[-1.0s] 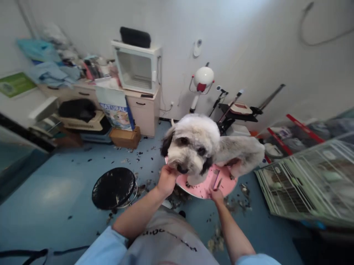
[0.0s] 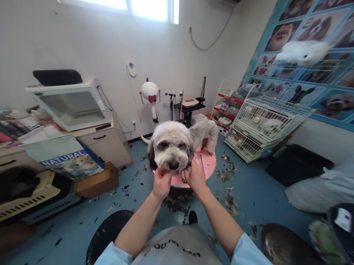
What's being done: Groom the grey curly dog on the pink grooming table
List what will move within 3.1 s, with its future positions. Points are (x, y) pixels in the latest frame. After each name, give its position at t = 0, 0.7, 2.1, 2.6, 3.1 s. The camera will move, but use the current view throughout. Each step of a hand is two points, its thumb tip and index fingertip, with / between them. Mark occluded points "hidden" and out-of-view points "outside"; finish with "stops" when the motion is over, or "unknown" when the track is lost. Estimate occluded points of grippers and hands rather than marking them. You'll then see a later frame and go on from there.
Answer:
grey curly dog: (184, 141) (185, 142) hidden hidden (190, 147)

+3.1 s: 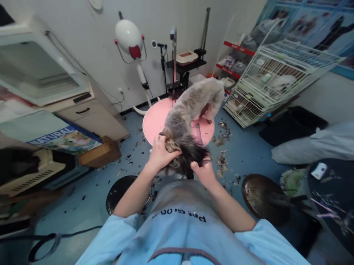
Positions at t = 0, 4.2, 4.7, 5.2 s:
curved silver grooming scissors: hidden hidden (214, 148) (201, 138)
left hand: (177, 152)/(167, 139) (179, 143)/(184, 141) (192, 162)/(195, 151) (166, 146)/(169, 142)

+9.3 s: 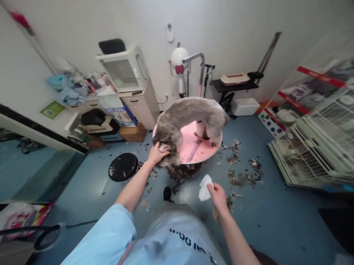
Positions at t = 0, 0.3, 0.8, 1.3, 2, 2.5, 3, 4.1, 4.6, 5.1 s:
grey curly dog: (183, 118) (180, 116) (183, 119) (186, 123) (183, 124) (181, 125) (180, 125) (178, 125) (176, 124) (178, 127)
white wipe: hidden (162, 142) (164, 147) (166, 150) (164, 152) (166, 153) (165, 154) (163, 149) (163, 153) (164, 157)
left hand: (168, 152)/(160, 142) (165, 149)/(162, 143) (165, 152)/(164, 145) (166, 156)/(165, 149) (161, 153)/(162, 153) (159, 152)/(160, 152) (160, 152)/(160, 152) (159, 150)/(158, 151) (156, 149)/(156, 150) (151, 146)/(152, 142)

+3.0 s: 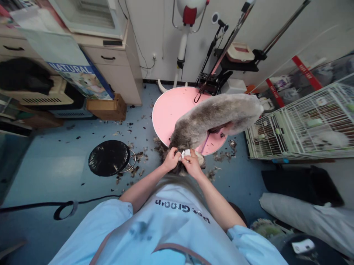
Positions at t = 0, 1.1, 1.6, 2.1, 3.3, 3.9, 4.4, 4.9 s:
white wipe: (186, 154) (183, 149) (184, 154) (185, 159) (188, 164) (184, 152) (180, 151) hidden
left hand: (179, 152)/(178, 152) (177, 150)/(176, 150) (178, 151)/(177, 152) (167, 145)/(164, 138) (178, 160)/(175, 156) (181, 160)/(178, 154) (178, 155)/(177, 152) (178, 159)/(180, 151)

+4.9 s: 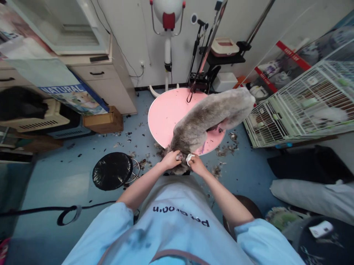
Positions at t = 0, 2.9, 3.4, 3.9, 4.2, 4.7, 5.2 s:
grey curly dog: (202, 118) (205, 120) (219, 124) (204, 121) (201, 118) (201, 123) (204, 120)
white wipe: hidden hidden (242, 159) (215, 160) (208, 158) (227, 181) (210, 168)
left hand: (180, 160)/(180, 152) (197, 158)/(195, 161) (202, 154)/(204, 156) (201, 166)/(196, 155) (177, 162)/(183, 154) (193, 171)/(199, 158) (203, 167)/(206, 153)

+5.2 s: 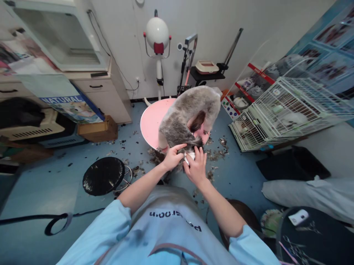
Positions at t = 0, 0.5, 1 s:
white wipe: (189, 157) (198, 161) (192, 158)
left hand: (182, 155)/(186, 145) (186, 161)/(191, 152) (187, 158)/(191, 150)
right hand: (185, 162)/(184, 154) (197, 166)/(193, 164) (189, 164)/(187, 158)

